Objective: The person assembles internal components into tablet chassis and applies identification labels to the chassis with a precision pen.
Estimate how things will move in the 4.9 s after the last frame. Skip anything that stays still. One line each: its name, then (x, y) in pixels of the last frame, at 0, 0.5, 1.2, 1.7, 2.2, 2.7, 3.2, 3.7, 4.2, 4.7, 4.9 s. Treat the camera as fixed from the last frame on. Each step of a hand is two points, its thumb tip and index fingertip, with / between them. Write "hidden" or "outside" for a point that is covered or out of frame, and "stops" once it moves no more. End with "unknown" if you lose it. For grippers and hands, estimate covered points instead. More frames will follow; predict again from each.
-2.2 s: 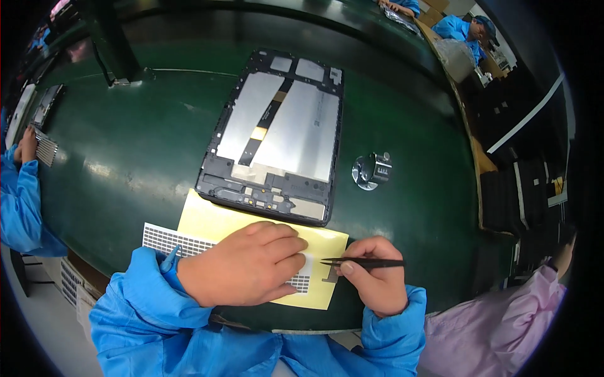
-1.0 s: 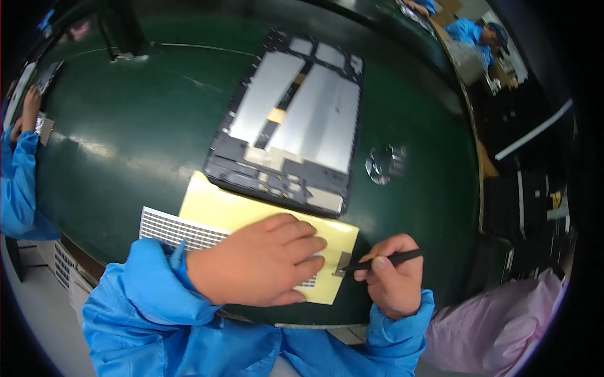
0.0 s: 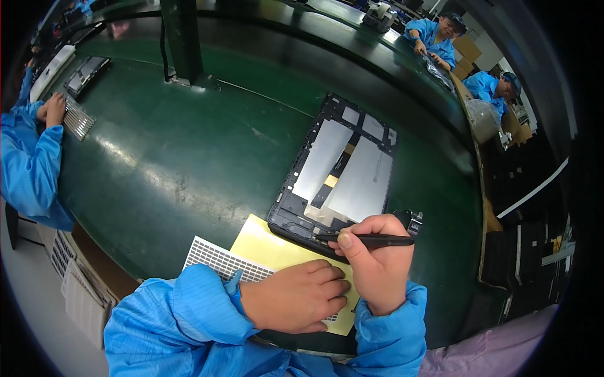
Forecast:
black precision tweezers: (366, 239) (389, 257) (385, 309) (403, 283) (384, 250) (404, 276) (367, 308) (370, 308) (386, 261) (374, 264) (371, 275)
left hand: (323, 325)/(342, 301) (320, 327)/(342, 302) (320, 327)/(344, 306) (320, 326)/(342, 303) (322, 326)/(341, 302) (327, 323)/(336, 298) (319, 316)/(328, 291) stops
right hand: (340, 236)/(351, 232) (358, 254)/(374, 245) (368, 311)/(374, 306) (389, 282)/(396, 274) (359, 248)/(370, 241) (397, 276)/(407, 265) (346, 311)/(357, 303) (345, 312)/(356, 306) (351, 258)/(366, 252) (338, 256)/(353, 251) (334, 266)/(351, 257)

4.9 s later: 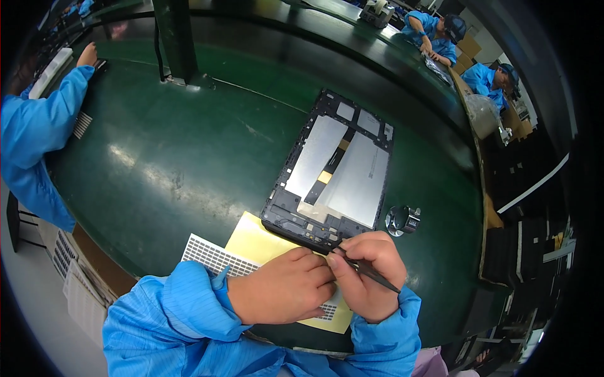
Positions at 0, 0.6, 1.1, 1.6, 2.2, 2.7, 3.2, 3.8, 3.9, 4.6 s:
black precision tweezers: (366, 270) (396, 243) (390, 249) (359, 232) (363, 296) (354, 293) (378, 260) (355, 258) (354, 258) (388, 306)
black and silver tablet chassis: (333, 171) (333, 171) (349, 151) (160, 154) (92, 77) stops
left hand: (317, 310)/(325, 290) (294, 205)/(288, 184) (287, 203)/(283, 163) (155, 188)/(165, 179) (303, 304)/(309, 283) (310, 307)/(315, 280) (302, 286)/(303, 273) (294, 272)/(307, 251) (294, 271)/(307, 250) (298, 304)/(304, 292)
right hand: (328, 261)/(345, 253) (387, 224)/(388, 214) (384, 228)/(389, 216) (345, 228)/(353, 218) (340, 297)/(347, 290) (331, 294)/(341, 287) (348, 260)/(361, 253) (329, 254)/(342, 244) (328, 255)/(341, 246) (373, 303)/(381, 298)

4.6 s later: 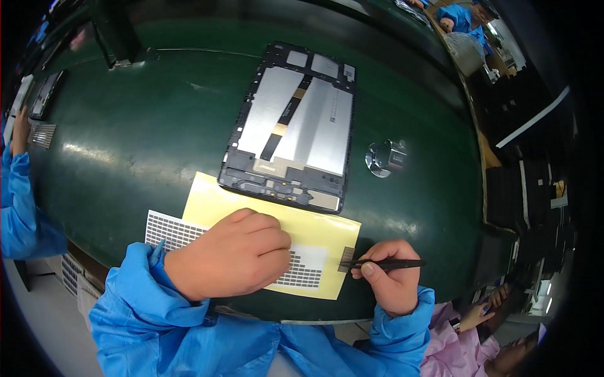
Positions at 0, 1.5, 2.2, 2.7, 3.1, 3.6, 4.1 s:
black precision tweezers: (383, 264) (324, 197) (329, 203) (390, 247) (385, 246) (378, 225) (350, 203)
left hand: (277, 273)/(280, 258) (311, 291)/(327, 259) (312, 293)/(324, 260) (310, 293)/(327, 262) stops
right hand: (365, 262)/(375, 255) (289, 200)/(299, 190) (293, 207)/(305, 195) (372, 250)/(380, 242) (363, 250)/(370, 242) (353, 229)/(361, 221) (316, 203)/(326, 193)

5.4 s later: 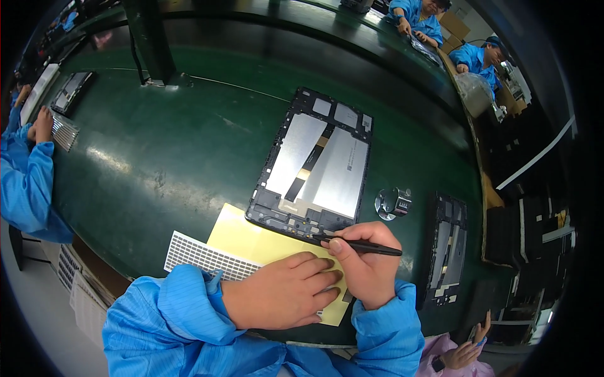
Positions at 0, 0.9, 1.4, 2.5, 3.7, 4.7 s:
black precision tweezers: hidden (384, 250) (362, 302) (374, 235) (370, 267) (335, 310)
black and silver tablet chassis: (314, 166) (314, 166) (314, 166) (314, 166) (216, 134) (72, 88)
left hand: (319, 317)/(336, 289) (314, 318)/(333, 291) (302, 312)/(308, 289) (309, 310)/(313, 290) (178, 159)/(197, 156) (96, 174)/(91, 169)

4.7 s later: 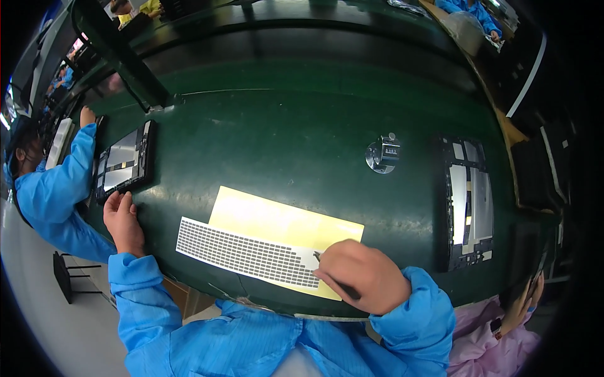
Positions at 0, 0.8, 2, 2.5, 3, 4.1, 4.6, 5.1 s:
black precision tweezers: (337, 277) (487, 249) (401, 200) (411, 208) (373, 245) (353, 205) (332, 198) (329, 200)
black and silver tablet chassis: (468, 203) (459, 203) (332, 131) (299, 139) stops
left hand: (124, 193)/(120, 191) (286, 274)/(287, 243) (295, 171)/(296, 141) (264, 169)/(253, 146) (300, 269)/(302, 246) (282, 233)/(281, 220) (281, 236)/(279, 219) (285, 238)/(283, 220)
right hand: (324, 277)/(329, 269) (479, 238)/(489, 234) (375, 191)/(395, 172) (387, 198)/(382, 184) (349, 251)/(357, 241) (329, 209)/(340, 198) (312, 209)/(319, 196) (312, 208)/(319, 197)

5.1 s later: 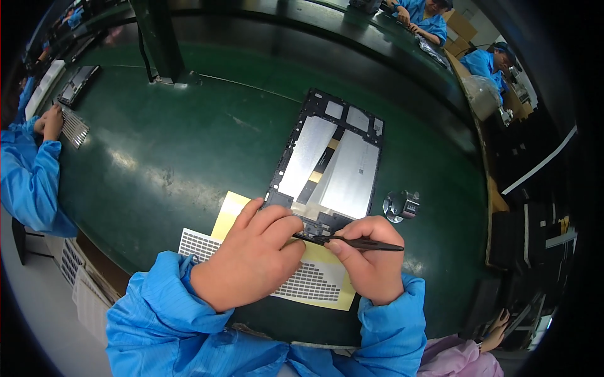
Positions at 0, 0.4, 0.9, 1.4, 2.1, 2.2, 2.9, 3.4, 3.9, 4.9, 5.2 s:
black precision tweezers: (352, 242) (349, 241) (347, 252) (399, 265) (394, 259) (391, 260) (395, 259) (395, 260) (352, 234) (354, 242) (349, 241)
left hand: (292, 267)/(296, 250) (292, 267)/(296, 250) (292, 265)/(297, 247) (293, 269)/(298, 255) (339, 308)/(351, 275) (338, 308)/(352, 274) (340, 306)/(353, 274) (339, 306)/(354, 274) (338, 309)/(350, 279) (340, 309)/(349, 279) unknown
right hand: (332, 246)/(342, 237) (330, 244)/(340, 236) (325, 252)/(339, 245) (387, 261)/(392, 255) (375, 258)/(385, 252) (372, 259)/(382, 253) (375, 258)/(384, 254) (379, 258)/(387, 253) (323, 234)/(335, 227) (322, 242)/(334, 232) (322, 241)/(335, 231)

